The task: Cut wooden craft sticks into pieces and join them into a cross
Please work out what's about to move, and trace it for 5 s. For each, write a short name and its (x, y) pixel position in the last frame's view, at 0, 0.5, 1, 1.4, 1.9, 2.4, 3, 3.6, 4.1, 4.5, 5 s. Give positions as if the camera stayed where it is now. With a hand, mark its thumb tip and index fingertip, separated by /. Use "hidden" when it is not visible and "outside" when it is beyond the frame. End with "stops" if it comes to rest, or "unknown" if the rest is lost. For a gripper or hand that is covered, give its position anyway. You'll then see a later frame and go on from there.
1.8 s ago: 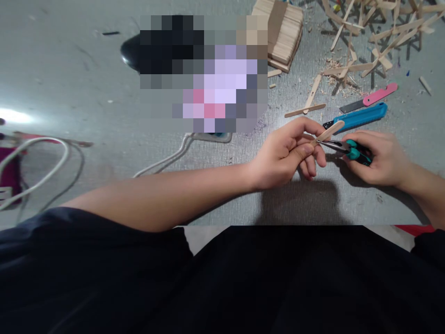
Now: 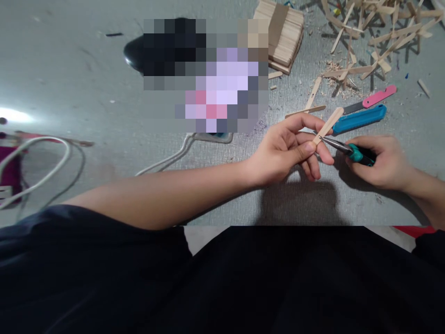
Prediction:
wooden craft stick: (327, 126) (319, 114) (326, 112) (331, 139) (331, 144) (336, 149) (333, 141) (333, 148) (341, 135) (335, 142) (331, 154)
green-handled needle-nose pliers: (351, 151) (361, 140) (358, 137) (352, 151) (352, 151) (355, 156) (353, 153) (356, 156) (357, 150) (356, 148) (348, 150)
left hand: (329, 147)/(324, 133) (320, 141)/(315, 115) (315, 122)/(308, 112) (316, 127)/(309, 134) (321, 133)/(307, 140) (327, 136)/(314, 138) (325, 133)/(309, 133) (333, 134)/(313, 137) (335, 141)/(313, 148) (319, 139)/(306, 146) (315, 146)/(305, 157)
right hand: (340, 165)/(346, 166) (342, 163)/(347, 161) (348, 155)/(342, 146) (348, 162)/(338, 154) (349, 161)/(338, 153) (351, 167)/(340, 161) (346, 167)/(346, 165) (349, 168)/(346, 166) (353, 164)/(349, 162) (352, 158)/(350, 152) (348, 158)/(348, 149)

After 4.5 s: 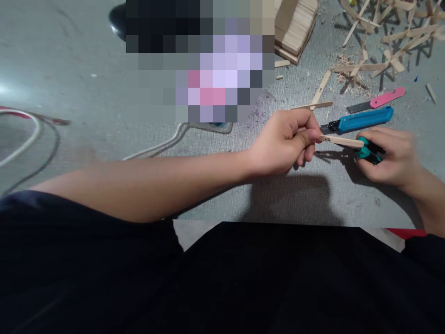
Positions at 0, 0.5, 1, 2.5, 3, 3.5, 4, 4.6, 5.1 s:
wooden craft stick: (341, 141) (335, 154) (312, 120) hidden (340, 118) (338, 122) (346, 134) (344, 140) (349, 141)
green-handled needle-nose pliers: (359, 148) (351, 151) (380, 131) (345, 140) (347, 138) (350, 137) (358, 147) (360, 144) (361, 144)
left hand: (324, 137)/(311, 143) (320, 144)/(309, 155) (315, 114)/(292, 136) (214, 102)/(215, 150) (331, 111)/(308, 128) (343, 99)/(309, 98) (333, 102)/(305, 102) (335, 105)/(309, 96) (345, 116)/(327, 115)
right hand: (354, 158)/(353, 152) (350, 159)/(351, 149) (363, 140)/(367, 127) (346, 140)/(344, 132) (344, 147)/(344, 132) (349, 146)/(347, 134) (354, 159)/(346, 143) (357, 156)/(348, 140) (357, 156)/(346, 143)

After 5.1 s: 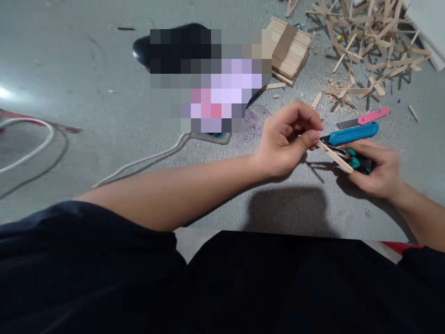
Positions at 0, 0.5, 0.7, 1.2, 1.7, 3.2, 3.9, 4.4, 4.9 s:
wooden craft stick: (334, 156) (332, 154) (332, 150) (331, 149) (343, 143) (341, 125) (336, 132) (337, 136) (318, 115)
green-handled needle-nose pliers: (349, 158) (349, 159) (351, 159) (349, 161) (354, 156) (351, 149) (348, 153) (349, 153) (351, 151)
left hand: (327, 135)/(315, 132) (324, 138)/(316, 138) (324, 128)/(312, 131) (329, 124)/(309, 146) (344, 139)/(314, 153) (340, 136)/(315, 153) (341, 164)/(307, 170) (338, 182)/(300, 159) (353, 172)/(291, 154)
right hand: (346, 169)/(335, 156) (351, 168)/(340, 162) (351, 168)/(343, 164) (350, 170)/(344, 168) (351, 167)/(346, 163) (346, 154)/(344, 143) (342, 159)/(341, 146) (344, 160)/(344, 143) (347, 157)/(351, 139)

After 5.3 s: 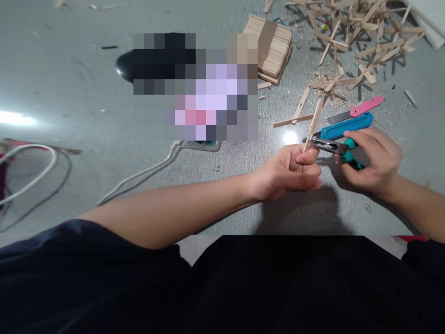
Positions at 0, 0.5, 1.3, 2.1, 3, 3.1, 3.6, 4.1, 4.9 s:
wooden craft stick: (314, 124) (313, 125) (310, 120) (308, 127) (309, 121) (314, 126) (323, 142) (322, 135) (317, 146)
left hand: (328, 193)/(292, 165) (328, 201)/(304, 165) (338, 182)/(292, 158) (332, 197)/(309, 161) (334, 185)/(300, 157) (336, 179)/(299, 160) (305, 133)/(297, 149) (304, 128)/(298, 148) (318, 130)/(298, 140)
right hand: (340, 155)/(336, 135) (336, 158)/(334, 146) (337, 153)/(334, 143) (338, 154)/(337, 141) (340, 151)/(339, 138) (340, 151)/(338, 137) (336, 156)/(334, 148) stops

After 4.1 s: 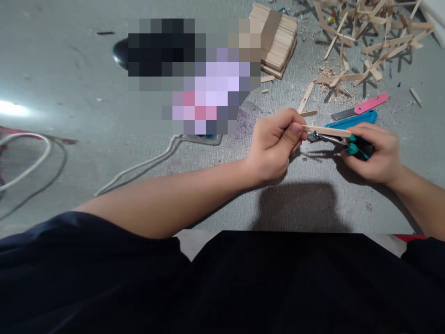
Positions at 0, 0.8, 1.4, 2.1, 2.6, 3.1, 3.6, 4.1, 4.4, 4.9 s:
wooden craft stick: (326, 131) (321, 143) (318, 142) (321, 146) (321, 149) (321, 140) (325, 153) (331, 117) (330, 112) (326, 112)
green-handled needle-nose pliers: (346, 142) (345, 145) (344, 145) (344, 148) (344, 149) (347, 147) (347, 150) (353, 140) (353, 137) (354, 130)
left hand: (310, 123)/(301, 144) (323, 125)/(301, 137) (322, 133)/(299, 141) (329, 133)/(298, 138) (331, 141)/(296, 143) (323, 129)/(299, 138) (328, 132)/(305, 143) (341, 157)/(319, 159) (335, 142)/(313, 157) (322, 135)/(304, 154)
right hand: (340, 154)/(338, 145) (338, 157)/(337, 146) (345, 156)/(338, 147) (343, 160)/(337, 149) (348, 160)/(336, 147) (348, 157)/(343, 148) (345, 159)/(344, 153) (349, 154)/(347, 149) (346, 147)/(351, 144) (346, 145)/(347, 132)

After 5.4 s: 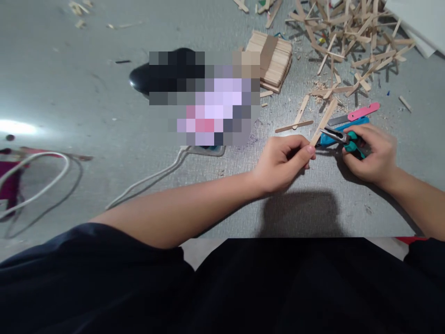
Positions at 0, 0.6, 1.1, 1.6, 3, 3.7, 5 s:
wooden craft stick: (323, 123) (330, 129) (328, 126) (322, 130) (322, 121) (324, 124) (283, 92)
green-handled needle-nose pliers: (347, 141) (349, 140) (346, 143) (345, 148) (345, 144) (344, 149) (329, 160)
left hand: (328, 149)/(310, 163) (341, 162)/(314, 171) (341, 153)/(315, 168) (338, 159)/(322, 172) (324, 144)/(306, 155) (320, 143)/(308, 154) (290, 119)/(286, 133)
right hand: (340, 153)/(339, 139) (342, 155)/(339, 141) (342, 155)/(338, 142) (340, 157)/(337, 153) (342, 158)/(340, 148) (340, 161)/(338, 150) (329, 163)/(325, 150)

